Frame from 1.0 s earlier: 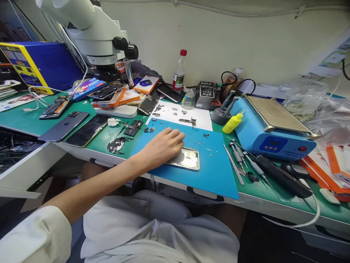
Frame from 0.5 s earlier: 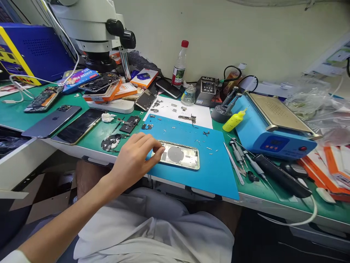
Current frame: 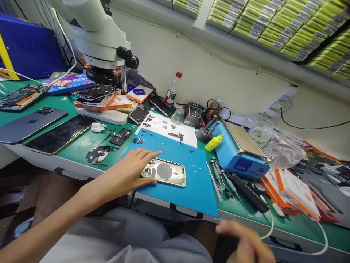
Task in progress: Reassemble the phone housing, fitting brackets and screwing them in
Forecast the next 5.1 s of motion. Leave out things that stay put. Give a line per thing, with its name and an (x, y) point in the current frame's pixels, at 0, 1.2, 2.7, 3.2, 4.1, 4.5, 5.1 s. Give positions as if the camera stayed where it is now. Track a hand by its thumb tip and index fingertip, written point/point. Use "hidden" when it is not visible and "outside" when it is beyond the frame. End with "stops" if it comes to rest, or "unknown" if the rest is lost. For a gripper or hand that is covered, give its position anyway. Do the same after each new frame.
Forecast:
opened phone housing: (164, 172) (165, 176) (170, 169) (169, 170) (169, 173) (173, 167) (169, 162)
left hand: (155, 178)/(161, 153) (151, 184)/(161, 159) (157, 174)/(167, 155) (157, 174)/(166, 157) (156, 183)/(161, 162) (160, 166)/(162, 161) (160, 159)/(167, 152)
right hand: (229, 220)/(226, 206) (209, 164)/(206, 165) (170, 157)/(166, 158) (173, 159)/(168, 157) (207, 165)/(203, 163) (202, 167)/(201, 169) (174, 151)/(170, 152)

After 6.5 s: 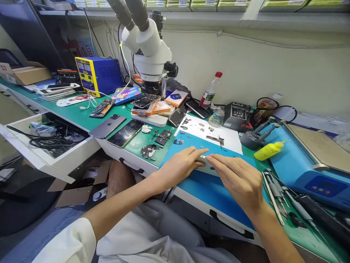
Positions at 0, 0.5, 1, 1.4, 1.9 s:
opened phone housing: (207, 166) (211, 169) (211, 172) (213, 173) (210, 171)
left hand: (202, 162)/(210, 151) (202, 164)/(210, 155) (199, 166)/(202, 165) stops
right hand: (216, 164)/(204, 158) (227, 166)/(218, 161) (250, 183)/(243, 182) (248, 166)/(245, 166) (214, 163)/(212, 165)

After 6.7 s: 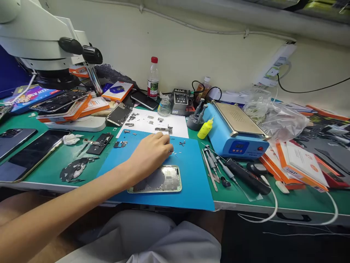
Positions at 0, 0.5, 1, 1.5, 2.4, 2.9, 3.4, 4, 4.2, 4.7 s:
metal tweezers: (209, 169) (209, 169) (209, 169) (204, 160) (204, 159) (203, 158) (204, 157) (229, 153) (239, 160) (235, 158)
left hand: (168, 149)/(168, 153) (172, 150)/(170, 156) (170, 144)/(170, 146) (177, 146)/(174, 149) (168, 147)/(166, 149) (170, 148)/(170, 151) (171, 149)/(168, 153) (165, 144)/(164, 150) (168, 148)/(167, 153) (170, 143)/(169, 148)

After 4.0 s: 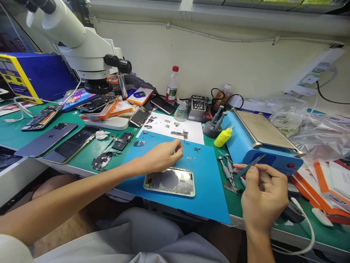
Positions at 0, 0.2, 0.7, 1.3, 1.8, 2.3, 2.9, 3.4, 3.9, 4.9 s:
metal tweezers: (250, 166) (262, 174) (258, 172) (253, 170) (260, 168) (192, 145) (186, 147) (193, 154) (180, 166) (179, 167)
left hand: (181, 149)/(179, 154) (183, 153)/(181, 157) (186, 148)/(185, 153) (184, 158)/(183, 162) (178, 153)/(178, 155) (162, 154)/(162, 156) (162, 155)/(162, 157) (155, 142)/(158, 154) (165, 149)/(161, 161) (160, 157)/(159, 160)
right hand: (250, 167)/(256, 167) (267, 173)/(283, 174) (263, 171)/(261, 161) (255, 169)/(256, 160) (249, 167)/(266, 160) (183, 143)/(181, 151) (177, 144)/(173, 151) (183, 152)/(176, 155) (170, 162)/(162, 161) (167, 164)/(162, 163)

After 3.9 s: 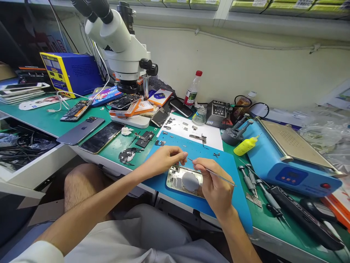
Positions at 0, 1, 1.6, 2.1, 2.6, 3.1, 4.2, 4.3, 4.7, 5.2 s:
metal tweezers: (211, 172) (209, 172) (208, 169) (199, 152) (198, 152) (198, 152) (204, 156) (205, 157) (205, 160) (210, 160)
left hand: (192, 152)/(184, 163) (185, 160)/(183, 162) (184, 162)/(182, 166) (182, 163)/(180, 166) (180, 162)/(180, 166) (180, 162)/(180, 166) (180, 165)/(180, 168) (179, 164)/(180, 168) (179, 165)/(180, 169) (178, 161)/(181, 166)
right hand: (199, 167)/(192, 164) (196, 167)/(190, 166) (195, 166)/(189, 168) (191, 149)/(189, 161) (190, 150)/(187, 161) (191, 150)/(188, 161) (195, 154)/(192, 163) (195, 154)/(191, 164) (195, 157)/(191, 162) (199, 156)/(193, 163)

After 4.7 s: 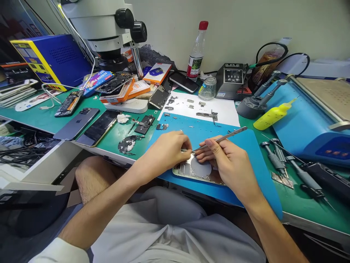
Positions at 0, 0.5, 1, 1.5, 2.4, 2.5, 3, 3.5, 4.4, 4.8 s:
metal tweezers: (219, 140) (227, 140) (221, 141) (214, 134) (215, 133) (215, 133) (276, 123) (270, 137) (257, 141) (263, 144)
left hand: (187, 150)/(188, 154) (186, 145)/(190, 151) (184, 145)/(189, 151) (184, 145)/(188, 151) (186, 147)/(190, 151) (186, 147)/(190, 151) (188, 148)/(189, 154) (191, 149)/(190, 154) (190, 149)/(190, 153) (198, 142)/(194, 148)
right hand: (206, 138)/(201, 145) (211, 137)/(204, 146) (202, 142)/(197, 149) (199, 135)/(196, 145) (202, 133)/(199, 144) (201, 134)/(197, 144) (257, 121)/(246, 132) (255, 134)/(242, 141) (242, 139)/(236, 144) (235, 142)/(226, 145)

